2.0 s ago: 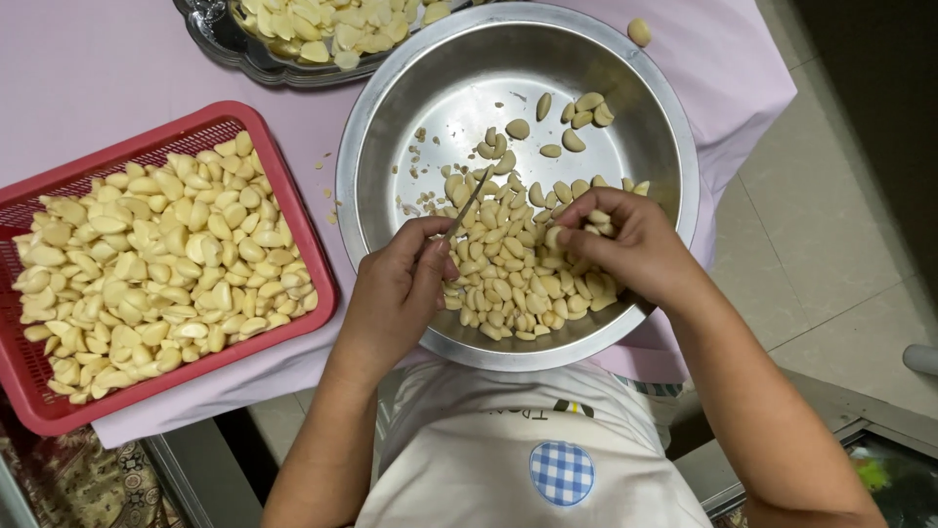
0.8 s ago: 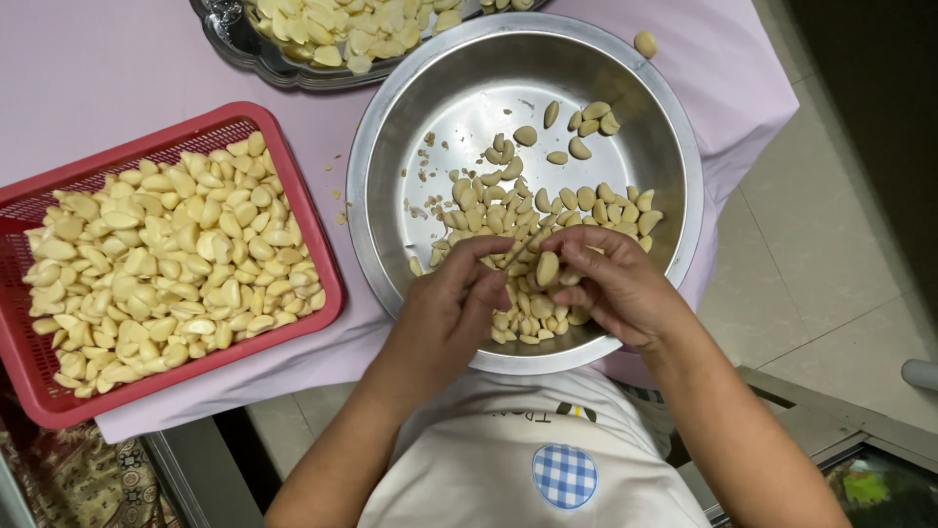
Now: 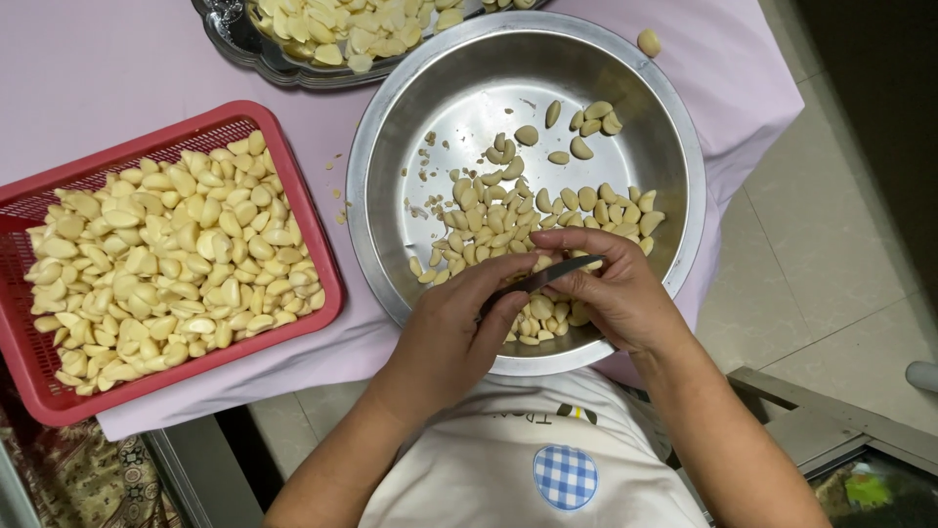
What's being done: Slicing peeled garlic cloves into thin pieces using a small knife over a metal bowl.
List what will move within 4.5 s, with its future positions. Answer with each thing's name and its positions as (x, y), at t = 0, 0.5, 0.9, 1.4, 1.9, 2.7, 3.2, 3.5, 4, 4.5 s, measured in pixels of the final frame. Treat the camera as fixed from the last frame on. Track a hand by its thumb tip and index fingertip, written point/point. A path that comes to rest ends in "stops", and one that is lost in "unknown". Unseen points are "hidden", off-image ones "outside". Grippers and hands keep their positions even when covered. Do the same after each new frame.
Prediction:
small green-handled knife: (519, 286) (519, 278) (445, 244) (453, 243) (446, 246) (451, 248) (462, 253) stops
few peeled garlic cloves: (558, 264) (564, 263) (534, 255) hidden hidden hidden hidden hidden hidden hidden
handful of peeled garlic cloves: hidden hidden hidden hidden hidden (569, 249) (575, 256) (589, 255) (598, 258) (590, 261)
left hand: (518, 294)/(536, 259) (514, 287)/(522, 268) (460, 248)/(454, 232) (456, 261)/(447, 249) (464, 248)/(456, 228) (455, 251)/(459, 220) (460, 254)/(474, 219) (459, 254)/(470, 219) (456, 252)/(466, 217) (452, 252)/(462, 218)
right hand: (544, 278)/(540, 239) (528, 280)/(534, 231) (539, 247)/(525, 220) (344, 256)/(307, 196) (551, 284)/(554, 230) (577, 268)/(551, 217) (596, 227)/(559, 211) (615, 220)/(574, 187) (605, 222)/(571, 190) (605, 220)/(573, 192)

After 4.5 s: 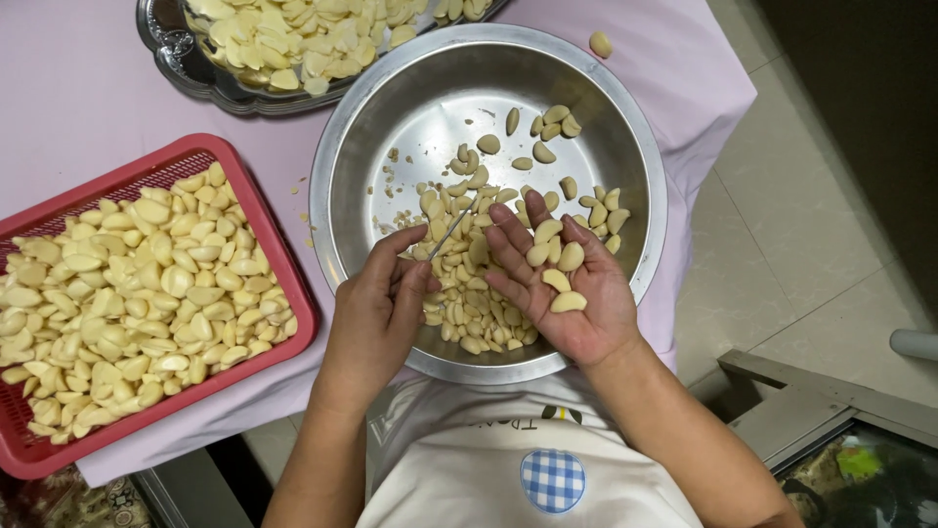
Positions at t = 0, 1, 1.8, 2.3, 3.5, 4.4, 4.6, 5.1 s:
small bunch of peeled garlic cloves: hidden hidden hidden hidden (500, 253) (525, 262) (513, 250) (517, 262)
right hand: (568, 222)/(533, 197) (552, 229)/(522, 208) (225, 297)/(192, 247) (559, 201)/(553, 182) (501, 268)/(499, 246) (546, 257)/(534, 231) (527, 240)/(509, 228) (491, 279)/(491, 251)

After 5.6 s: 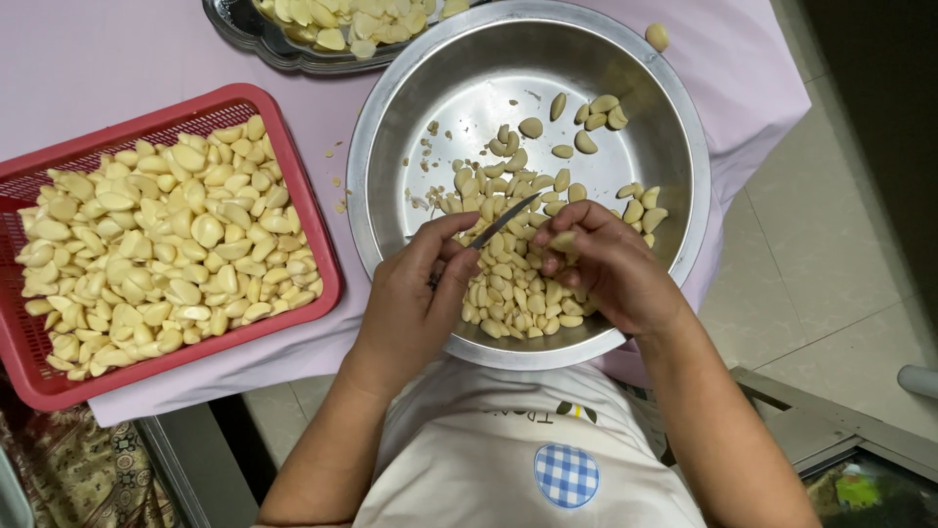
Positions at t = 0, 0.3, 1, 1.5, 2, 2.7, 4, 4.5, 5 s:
small green-handled knife: (469, 248) (466, 247) (467, 246) (431, 247) (435, 245) (440, 243) stops
small bunch of peeled garlic cloves: (560, 246) (548, 263) (572, 263) (561, 242) hidden hidden hidden hidden hidden
left hand: (469, 253)/(475, 218) (464, 252)/(471, 217) (464, 252)/(471, 217) (446, 244)/(457, 214) (453, 243)/(459, 207) (445, 248)/(461, 200) (486, 322)/(509, 306) (502, 266)/(508, 220) (464, 225)/(487, 191)
right hand: (571, 240)/(550, 227) (521, 272)/(517, 253) (578, 254)/(554, 232) (561, 223)/(538, 204) (336, 238)/(298, 209) (502, 326)/(486, 321) (529, 330)/(532, 312) (524, 328)/(526, 309) (581, 259)/(562, 240)

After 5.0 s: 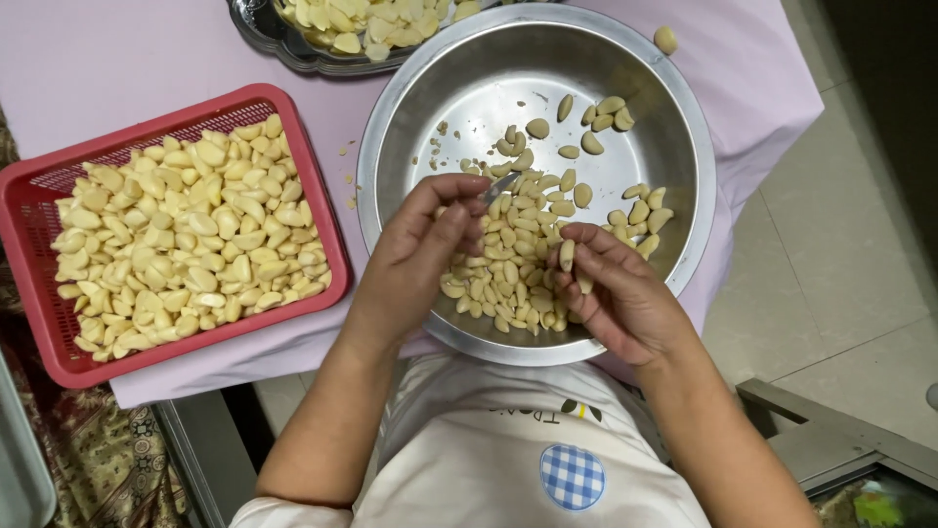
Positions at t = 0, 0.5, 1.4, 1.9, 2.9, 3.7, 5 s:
small green-handled knife: (450, 227) (450, 227) (450, 227) (450, 227) (493, 220) (548, 254) (543, 267)
peeled garlic clove: (567, 255) (581, 228) (534, 225) (542, 243) (561, 227) (564, 238) (559, 235)
peeled garlic clove: (585, 282) (577, 265) (417, 227) (293, 197) hidden hidden hidden
left hand: (464, 216)/(487, 184) (507, 242)/(527, 196) (511, 231)/(532, 200) (307, 218)/(299, 175) (482, 252)/(498, 199) (535, 274)/(552, 223) (535, 278)/(550, 224)
right hand: (582, 255)/(564, 237) (596, 230)/(583, 214) (509, 283)/(518, 245) (557, 252)/(553, 234) (571, 241)/(558, 211) (585, 244)/(566, 214) (571, 251)/(565, 219)

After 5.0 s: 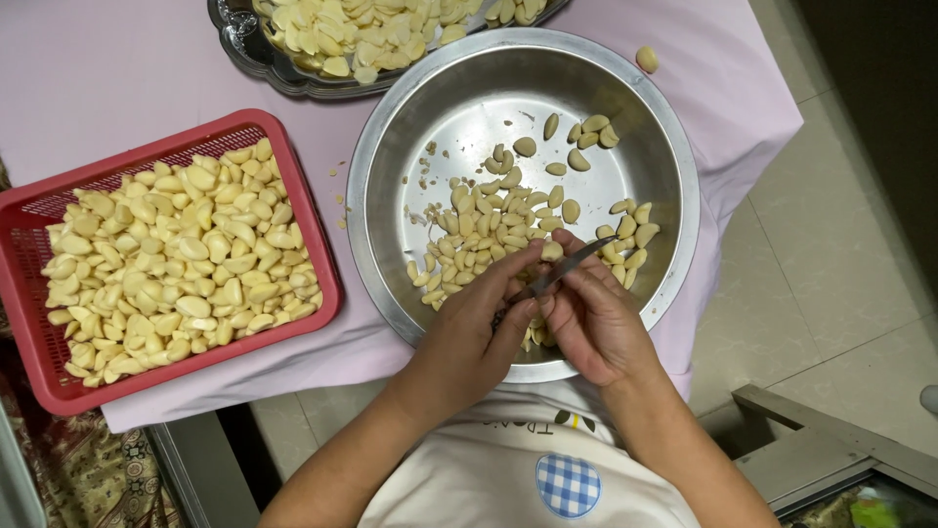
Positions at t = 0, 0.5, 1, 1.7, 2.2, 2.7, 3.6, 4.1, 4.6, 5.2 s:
small green-handled knife: (533, 289) (534, 289) (536, 287) (536, 270) (448, 259) (414, 192) (207, 251) (430, 254) (488, 260) (483, 231)
peeled garlic clove: (551, 252) (553, 259) (554, 257) (544, 259) (546, 259) (574, 236) hidden hidden hidden hidden
left hand: (526, 299)/(539, 246) (528, 304)/(540, 248) (531, 299)/(545, 244) (518, 285)/(538, 241) (477, 246)/(493, 210) (420, 197)/(422, 168) (238, 268)/(210, 227) (450, 273)/(454, 236) (517, 281)/(507, 223) (509, 253)/(511, 216)
right hand: (563, 269)/(556, 236) (569, 268)/(560, 243) (567, 271)/(559, 245) (555, 270)/(552, 251) (563, 264)/(544, 247) (590, 245)/(580, 227) (454, 245)/(434, 226) (525, 271)/(518, 246) (538, 256)/(524, 243) (540, 262)/(521, 254)

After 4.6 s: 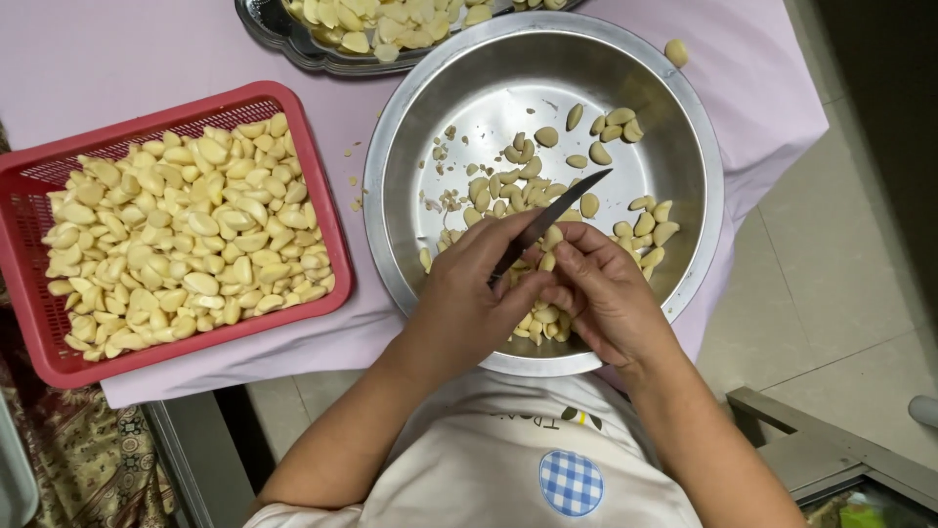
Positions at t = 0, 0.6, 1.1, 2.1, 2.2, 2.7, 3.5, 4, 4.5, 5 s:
small green-handled knife: (519, 246) (512, 217) (507, 241) (543, 264) (545, 276) (540, 271) (503, 226) (434, 177) (434, 190) (456, 196)
several small peeled garlic cloves: (550, 246) (547, 254) (552, 254) (572, 255) (575, 249) (572, 249) (541, 241) (525, 186) (512, 139) (561, 189)
left hand: (546, 270)/(540, 209) (537, 241)/(540, 203) (537, 253)/(544, 208) (553, 273)/(568, 224) (558, 284)/(571, 233) (550, 281)/(568, 241) (501, 236)/(508, 209) (442, 181)/(449, 154) (443, 188)/(448, 158) (458, 203)/(471, 172)
right hand: (563, 245)/(547, 232) (563, 252)/(541, 243) (551, 271)/(553, 246) (571, 258)/(573, 239) (575, 254)/(577, 233) (578, 250)/(576, 226) (551, 240)/(541, 229) (517, 148)/(515, 136) (511, 149)/(513, 131) (576, 174)/(550, 163)

